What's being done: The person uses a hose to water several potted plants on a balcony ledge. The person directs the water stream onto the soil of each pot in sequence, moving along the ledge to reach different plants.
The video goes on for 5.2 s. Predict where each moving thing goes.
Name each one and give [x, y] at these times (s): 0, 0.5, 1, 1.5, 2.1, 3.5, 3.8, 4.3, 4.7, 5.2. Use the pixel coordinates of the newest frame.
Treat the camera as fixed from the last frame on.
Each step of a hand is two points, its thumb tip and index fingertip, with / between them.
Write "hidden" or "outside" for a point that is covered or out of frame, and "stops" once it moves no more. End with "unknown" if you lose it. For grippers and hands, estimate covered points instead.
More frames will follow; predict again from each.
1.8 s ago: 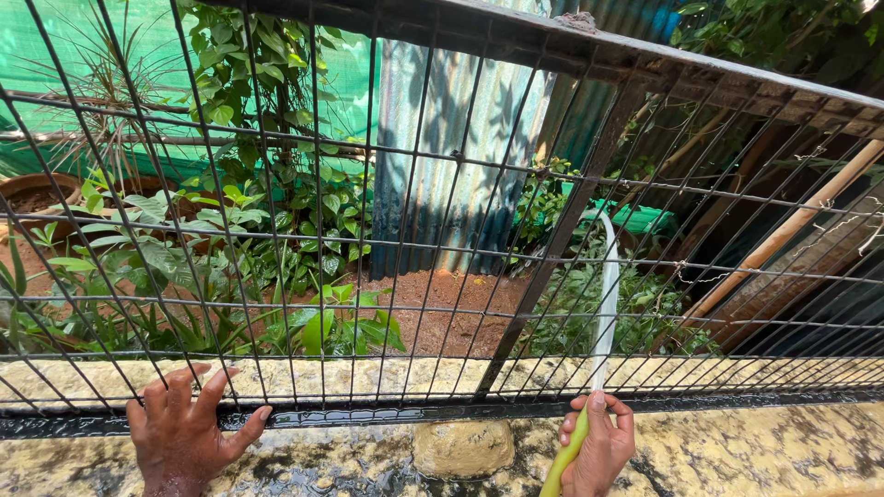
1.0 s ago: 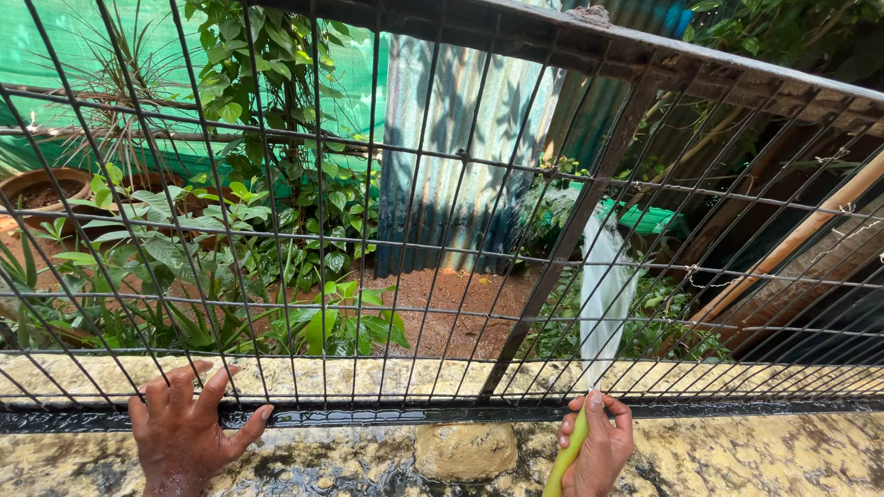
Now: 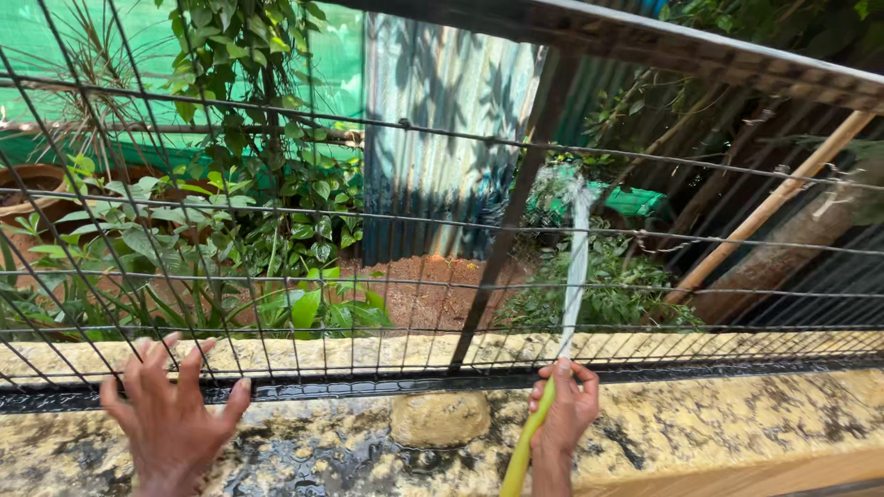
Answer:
yellow-green garden hose: [526, 435] [582, 450] [601, 451] [599, 438] [591, 438] [586, 452] stops
left hand: [241, 384]/[201, 345] [579, 418]/[599, 366] [603, 372]/[626, 337] [581, 361]/[606, 332] [586, 363]/[601, 333] [580, 369]/[595, 343] stops
right hand: [565, 363]/[568, 367] [625, 364]/[627, 369] [641, 363]/[640, 369] [634, 356]/[635, 362] [623, 356]/[624, 361] [622, 362]/[625, 368] [619, 362]/[620, 368] [641, 377]/[643, 383] [636, 372]/[641, 379] [632, 370]/[635, 377]

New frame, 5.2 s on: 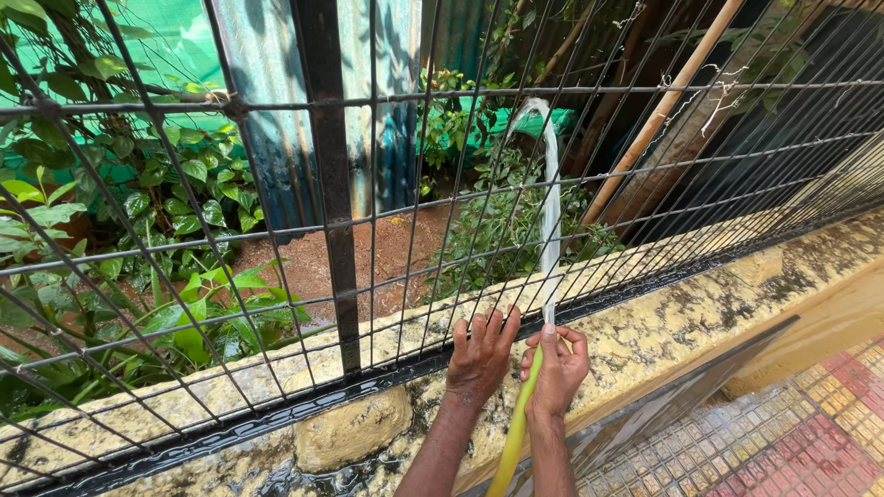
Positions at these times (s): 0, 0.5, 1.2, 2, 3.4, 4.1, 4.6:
yellow-green garden hose: [518, 420] [522, 420] [594, 402] [629, 380] [660, 343] stops
left hand: [497, 334]/[510, 309] [507, 337]/[508, 308] [519, 341]/[512, 305] [629, 381]/[638, 352] [661, 329]/[661, 268] stops
right hand: [550, 326]/[554, 331] [566, 335]/[569, 339] [645, 311]/[647, 317] [679, 303]/[672, 306] [694, 307]/[687, 307] stops

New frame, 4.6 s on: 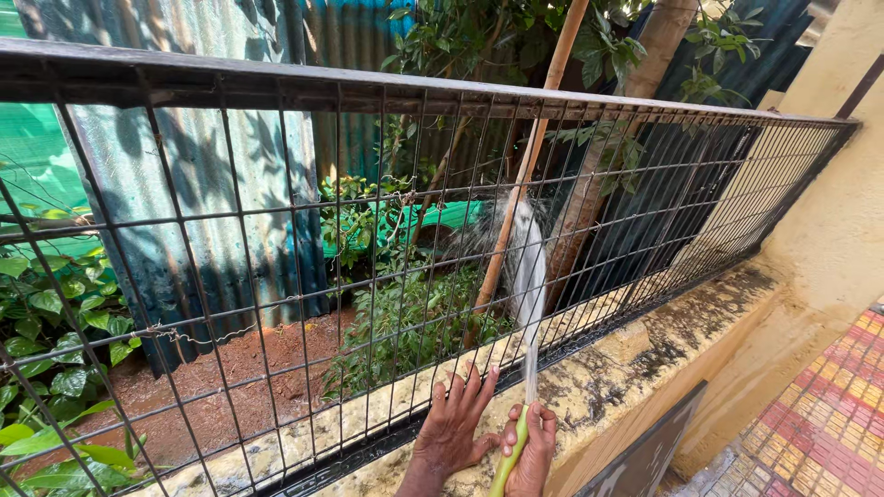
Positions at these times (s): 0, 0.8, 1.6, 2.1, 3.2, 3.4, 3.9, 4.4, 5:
yellow-green garden hose: [512, 453] [520, 447] [516, 454] [518, 454] [519, 456] [519, 454] [503, 461] [406, 479] [389, 473]
left hand: [501, 440]/[489, 369] [502, 441]/[489, 372] [510, 442]/[493, 370] [509, 442]/[493, 370] [508, 442]/[492, 370] [506, 441]/[491, 368] [495, 429]/[478, 364] [357, 445]/[355, 388] [324, 422]/[334, 377]
right hand: [540, 408]/[534, 409] [542, 411]/[538, 412] [541, 409]/[537, 412] [542, 408]/[537, 411] [545, 411]/[541, 413] [545, 409]/[540, 412] [538, 402]/[534, 407] [451, 404]/[456, 405] [441, 371]/[446, 375]

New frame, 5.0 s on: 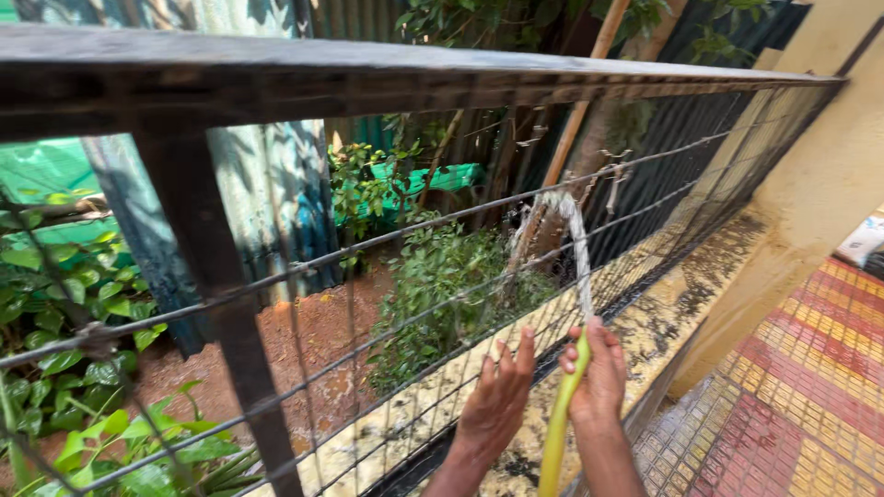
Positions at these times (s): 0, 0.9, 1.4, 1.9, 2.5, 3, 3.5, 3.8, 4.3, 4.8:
yellow-green garden hose: [558, 414] [527, 422] [523, 425] [522, 419] [517, 428] [528, 442] outside outside outside outside
left hand: [509, 375]/[523, 336] [531, 372]/[524, 342] [532, 374]/[523, 340] [531, 369]/[526, 337] [532, 365]/[525, 342] [539, 372]/[529, 330] outside outside outside outside
right hand: [595, 325]/[596, 329] [562, 343]/[560, 348] [559, 346]/[558, 354] [558, 344]/[556, 351] [559, 347]/[556, 355] [563, 366]/[549, 372] [508, 412]/[494, 414] [375, 483]/[371, 480] outside outside

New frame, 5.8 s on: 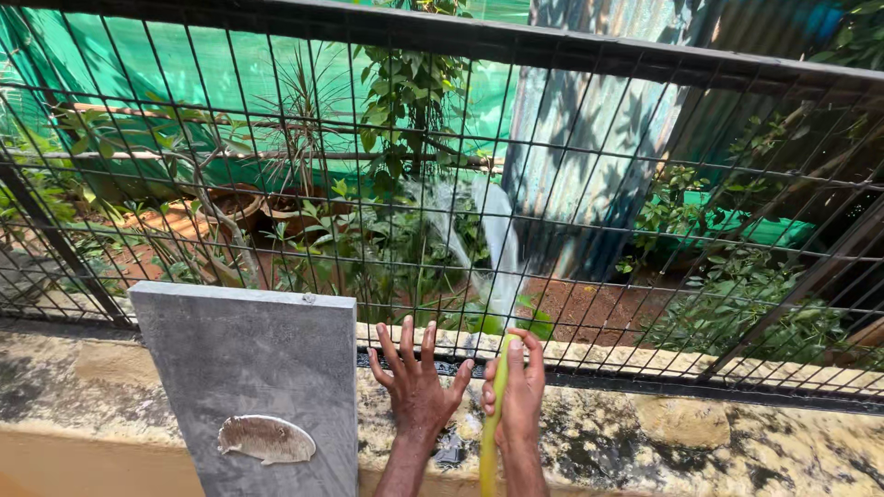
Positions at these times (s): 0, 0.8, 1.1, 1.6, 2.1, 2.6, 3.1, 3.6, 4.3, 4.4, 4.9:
left hand: [470, 364]/[428, 325] [458, 337]/[420, 325] stops

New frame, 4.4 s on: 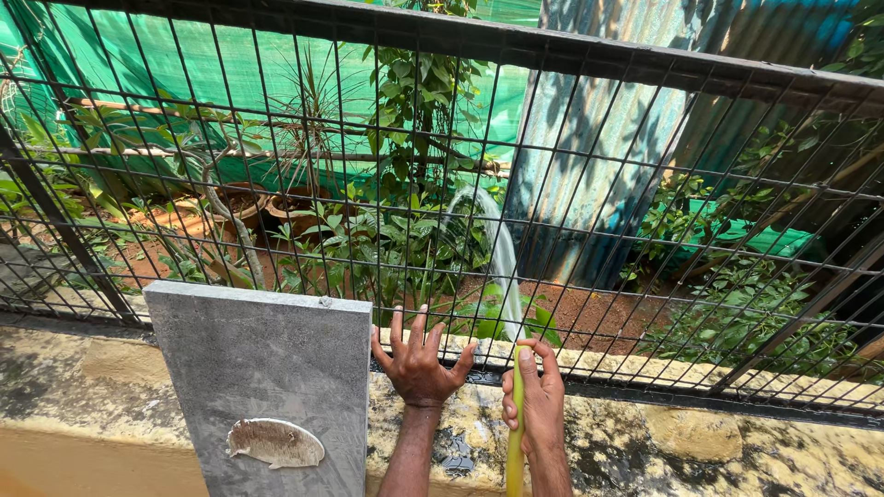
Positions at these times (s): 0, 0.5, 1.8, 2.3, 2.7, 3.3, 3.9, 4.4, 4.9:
yellow-green garden hose: [516, 421] [515, 422] [509, 436] [520, 448] [552, 441] [565, 430] [558, 440] [575, 449] [540, 458]
left hand: [471, 340]/[438, 326] [472, 339]/[439, 315] [457, 341]/[420, 307] [444, 339]/[404, 313] [451, 338]/[412, 313] [453, 338]/[417, 318] [453, 339]/[419, 317] [452, 346]/[414, 322] [492, 358]/[437, 327]

